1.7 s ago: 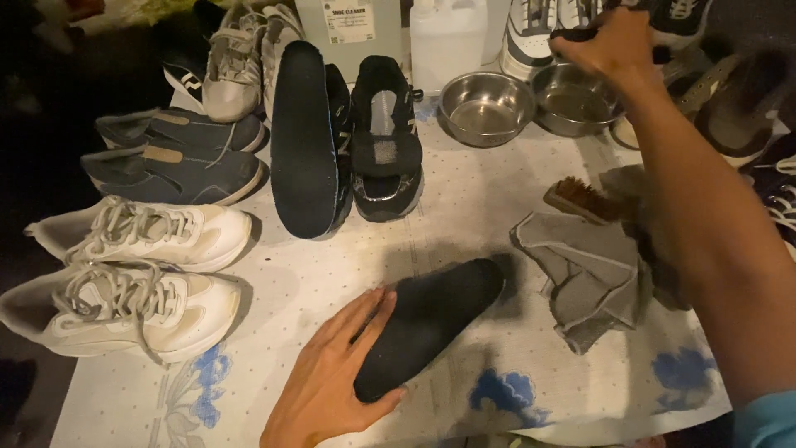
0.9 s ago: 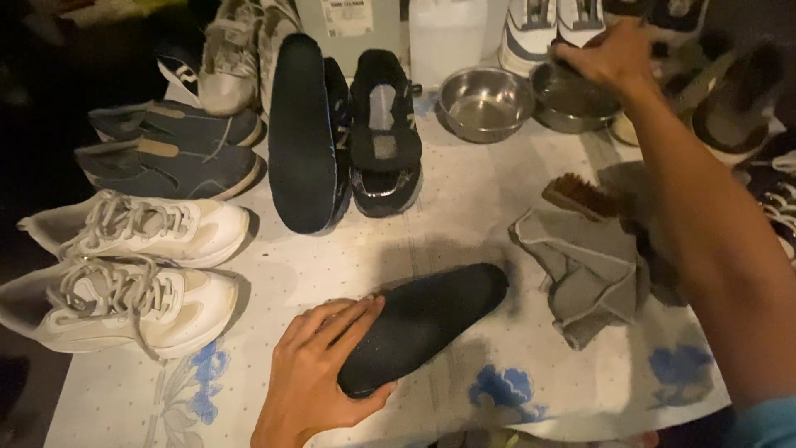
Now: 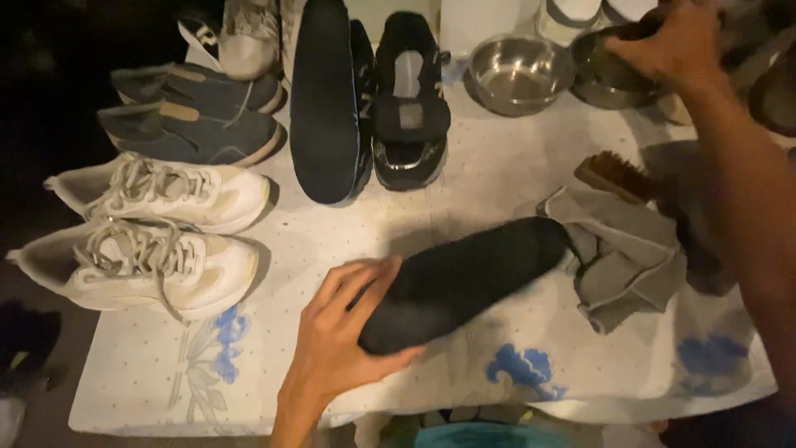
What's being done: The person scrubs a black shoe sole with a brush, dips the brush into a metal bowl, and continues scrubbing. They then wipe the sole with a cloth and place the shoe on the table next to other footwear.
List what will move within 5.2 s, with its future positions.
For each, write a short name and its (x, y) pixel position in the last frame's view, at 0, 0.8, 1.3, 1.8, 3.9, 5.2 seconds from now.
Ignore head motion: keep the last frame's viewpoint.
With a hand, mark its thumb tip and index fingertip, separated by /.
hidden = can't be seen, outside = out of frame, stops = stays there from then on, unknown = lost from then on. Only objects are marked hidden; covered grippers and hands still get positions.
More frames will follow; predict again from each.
black shoe insole: (463, 283) (442, 285) (440, 283) (441, 294) (441, 292) (429, 309)
dark scrubbing brush: (632, 31) (628, 25) (626, 21) hidden (624, 33) (475, 279)
left hand: (424, 336)/(398, 265) (417, 343)/(399, 270) (407, 340)/(396, 274) (411, 343)/(402, 280) (407, 353)/(401, 298) (441, 346)/(428, 283)
right hand: (606, 43)/(643, 17) (604, 26)/outside (603, 31)/outside unknown

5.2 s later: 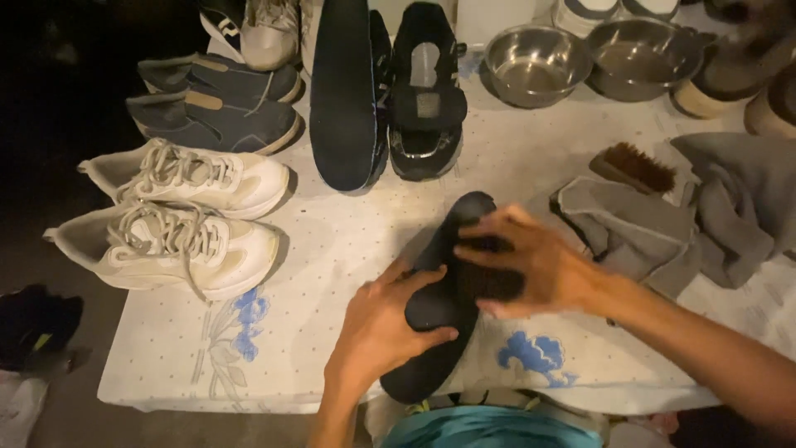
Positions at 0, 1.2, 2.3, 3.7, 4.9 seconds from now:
black shoe insole: (444, 296) (452, 300) (455, 307) (464, 302) (464, 300)
dark scrubbing brush: (490, 268) (510, 240) (498, 242) (478, 194) (485, 198)
left hand: (456, 332)/(444, 271) (464, 338)/(446, 273) (470, 346)/(452, 286) (473, 334)/(451, 280) (477, 339)/(452, 287)
right hand: (480, 309)/(459, 255) (498, 278)/(487, 226) (487, 277)/(478, 208) (463, 224)/(458, 185) (470, 233)/(459, 194)

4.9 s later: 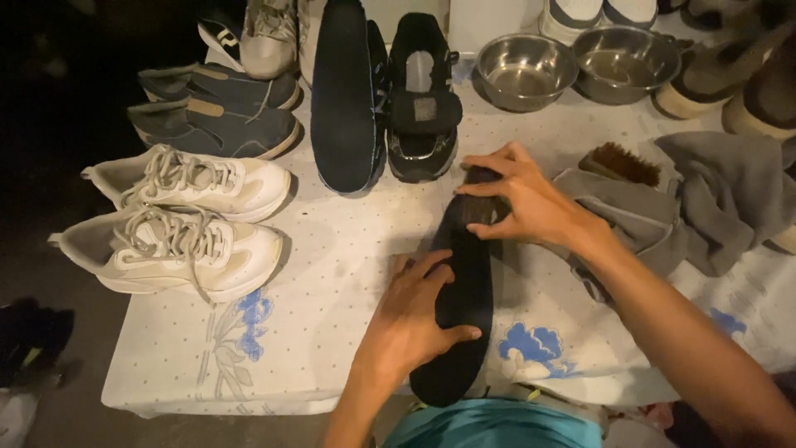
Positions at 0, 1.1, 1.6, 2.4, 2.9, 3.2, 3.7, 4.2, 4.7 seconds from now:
dark scrubbing brush: (480, 198) (474, 193) (486, 190) (482, 228) (477, 245) (479, 233) (482, 238) (477, 243) (489, 220)
left hand: (477, 333)/(451, 285) (485, 329)/(450, 280) (480, 332)/(451, 281) (479, 326)/(453, 273) (483, 325)/(431, 277) (485, 326)/(429, 263) (488, 328)/(425, 248) stops
right hand: (467, 231)/(455, 194) (466, 233)/(447, 197) (476, 230)/(458, 191) (473, 261)/(456, 205) (469, 281)/(451, 228) (476, 265)/(459, 209) (469, 270)/(455, 219) (471, 276)/(450, 218) (482, 253)/(463, 202)

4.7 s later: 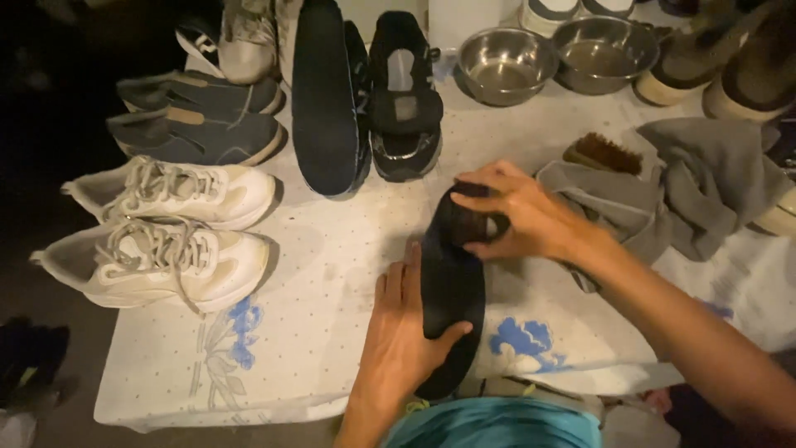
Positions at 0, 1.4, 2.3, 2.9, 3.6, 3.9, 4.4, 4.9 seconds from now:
dark scrubbing brush: (475, 217) (475, 254) (438, 244) (464, 218) (484, 264) (488, 277) (499, 260) (483, 207)
left hand: (471, 323)/(416, 246) (474, 322)/(408, 243) (472, 322)/(375, 246) (475, 328)/(382, 244) (472, 328)/(405, 250) (475, 329)/(409, 248) (473, 329)/(409, 247) (471, 325)/(421, 252)
right hand: (470, 250)/(449, 199) (467, 289)/(449, 245) (427, 276)/(407, 220) (455, 250)/(442, 204) (486, 305)/(454, 235) (492, 324)/(460, 283) (504, 303)/(486, 226) (467, 244)/(455, 200)

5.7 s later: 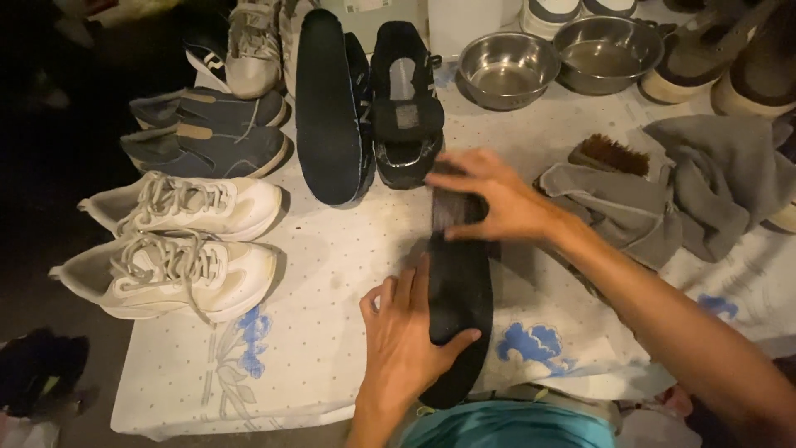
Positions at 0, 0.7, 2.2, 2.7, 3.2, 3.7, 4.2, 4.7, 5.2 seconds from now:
dark scrubbing brush: (456, 203) (457, 193) (505, 212) (508, 230) (506, 244) (501, 230) (470, 230) (469, 225) (470, 216)
left hand: (481, 329)/(423, 257) (478, 329)/(423, 259) (476, 337)/(438, 256) (476, 333)/(432, 259) (475, 332)/(430, 258) (478, 335)/(425, 262) (480, 338)/(429, 274) (479, 334)/(425, 269) (482, 331)/(423, 269)
right hand: (449, 238)/(426, 179) (443, 228)/(438, 171) (492, 248)/(473, 208) (493, 268)/(479, 220) (496, 281)/(483, 234) (495, 271)/(471, 224) (463, 265)/(445, 216) (453, 251)/(448, 208) (462, 248)/(451, 203)

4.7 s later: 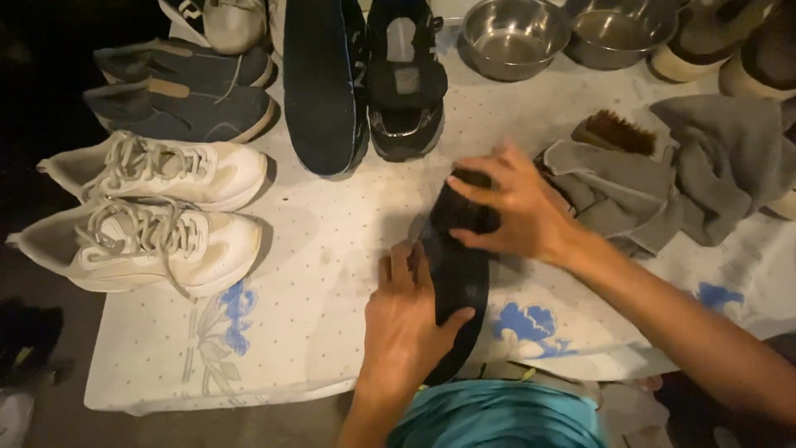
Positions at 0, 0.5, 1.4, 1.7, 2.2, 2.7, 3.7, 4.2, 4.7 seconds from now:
black shoe insole: (456, 277) (456, 275) (456, 280) (458, 277) (460, 274) (457, 273) (458, 282) (461, 285) (481, 288)
dark scrubbing brush: (468, 203) (468, 193) (466, 211) (479, 226) (478, 200) (572, 133) (490, 185) (487, 171) (501, 147)
left hand: (471, 315)/(419, 247) (474, 311)/(416, 247) (474, 311)/(416, 249) (473, 313)/(417, 251) (473, 312)/(417, 246) (475, 312)/(419, 244) (447, 204)/(445, 161) (447, 209)/(449, 164) (458, 219)/(455, 160)
right hand: (448, 229)/(447, 183) (458, 227)/(448, 179) (449, 238)/(443, 185) (475, 263)/(450, 224) (464, 233)/(457, 188) (551, 142)/(533, 104) (471, 226)/(463, 176) (482, 214)/(465, 153) (490, 187)/(481, 134)

